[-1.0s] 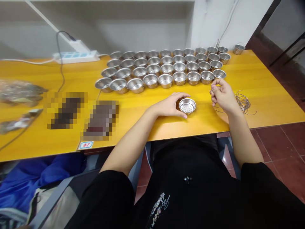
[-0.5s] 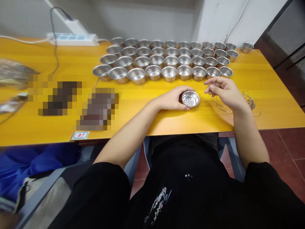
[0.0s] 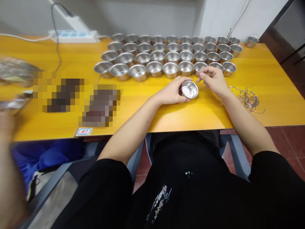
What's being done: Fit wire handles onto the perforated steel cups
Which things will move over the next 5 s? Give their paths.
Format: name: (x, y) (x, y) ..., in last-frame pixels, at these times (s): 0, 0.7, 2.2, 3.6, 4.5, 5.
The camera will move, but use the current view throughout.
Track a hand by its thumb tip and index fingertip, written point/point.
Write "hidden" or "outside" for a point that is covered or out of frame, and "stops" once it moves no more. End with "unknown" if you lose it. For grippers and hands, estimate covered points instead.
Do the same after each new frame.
perforated steel cup: (189, 90) (186, 87) (186, 87) (185, 85) (188, 84) (187, 81)
left hand: (186, 102)/(192, 82) (185, 99)/(190, 79) (190, 102)/(191, 81) (186, 98)/(189, 77) (195, 101)/(193, 76) (197, 95)/(192, 71)
right hand: (194, 72)/(198, 76) (190, 81)/(196, 80) (189, 83)/(194, 81) (195, 76)/(195, 79) (187, 88)/(195, 83) (185, 85)/(192, 75)

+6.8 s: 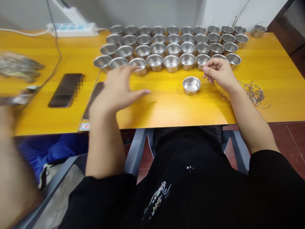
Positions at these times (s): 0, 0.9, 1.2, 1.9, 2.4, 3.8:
left hand: (152, 95)/(141, 70) (120, 97)/(101, 79) (116, 96)/(101, 81) (117, 95)/(101, 81) (119, 96)/(102, 80) (192, 97)/(194, 78)

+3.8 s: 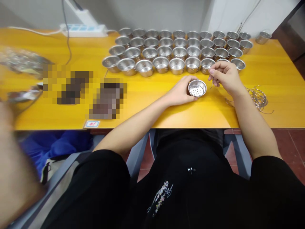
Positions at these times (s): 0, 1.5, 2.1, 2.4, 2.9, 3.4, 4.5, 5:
curved wire handle: (212, 81) (205, 84) (201, 86) (201, 86) (199, 86) (200, 83) hidden hidden
left hand: (195, 100)/(198, 81) (193, 99)/(196, 80) (196, 101)/(196, 81) (195, 101)/(196, 79) (197, 104)/(200, 79) (199, 103)/(202, 76) (201, 104)/(204, 81) (201, 104)/(204, 81)
right hand: (203, 70)/(212, 72) (205, 80)/(209, 83) (201, 84)/(204, 87) (201, 83)/(205, 87) (201, 84)/(203, 89) (202, 84)/(204, 93) (196, 87)/(210, 94) (196, 91)/(204, 97)

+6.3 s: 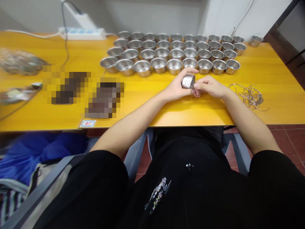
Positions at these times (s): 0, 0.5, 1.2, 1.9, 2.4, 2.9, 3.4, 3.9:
left hand: (196, 96)/(197, 74) (196, 95)/(196, 74) (196, 93)/(195, 75) (193, 85)/(194, 72) (192, 84)/(193, 70) (193, 88)/(194, 71) stops
right hand: (192, 87)/(198, 95) (193, 89)/(196, 94) (192, 85)/(195, 92) (192, 88)/(191, 94) stops

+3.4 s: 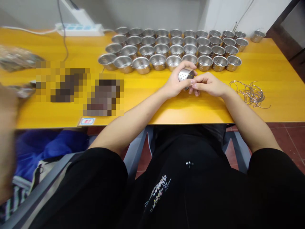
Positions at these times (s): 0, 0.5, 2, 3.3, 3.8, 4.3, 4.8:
left hand: (192, 84)/(193, 69) (194, 85)/(194, 69) (195, 88)/(196, 70) (198, 96)/(199, 74) (198, 95)/(198, 75) (199, 94)/(198, 75) (198, 92)/(198, 74)
right hand: (190, 87)/(190, 92) (191, 89)/(190, 93) (190, 82)/(195, 91) (189, 83)/(201, 90) (188, 86)/(197, 92) stops

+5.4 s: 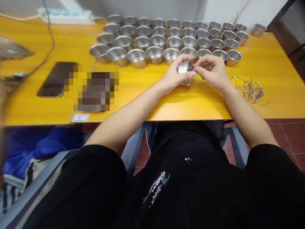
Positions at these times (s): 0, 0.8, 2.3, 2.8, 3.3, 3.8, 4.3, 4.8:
perforated steel cup: (185, 70) (185, 71) (186, 73) (188, 75) (187, 77) (186, 72) stops
curved wire handle: (193, 67) hidden hidden (196, 73) (195, 75) (193, 71) hidden hidden
left hand: (196, 74)/(193, 61) (195, 76)/(194, 63) (194, 83)/(196, 67) (192, 82)/(196, 65) (193, 84)/(196, 68) (193, 77)/(195, 61) (193, 79)/(193, 63) (193, 82)/(194, 64)
right hand: (188, 68)/(196, 69) (182, 82)/(192, 84) (187, 88)/(193, 87) (188, 72)/(195, 70) (184, 73)/(195, 70) (185, 70)/(190, 72) (184, 74)/(188, 75) (182, 79)/(189, 79)

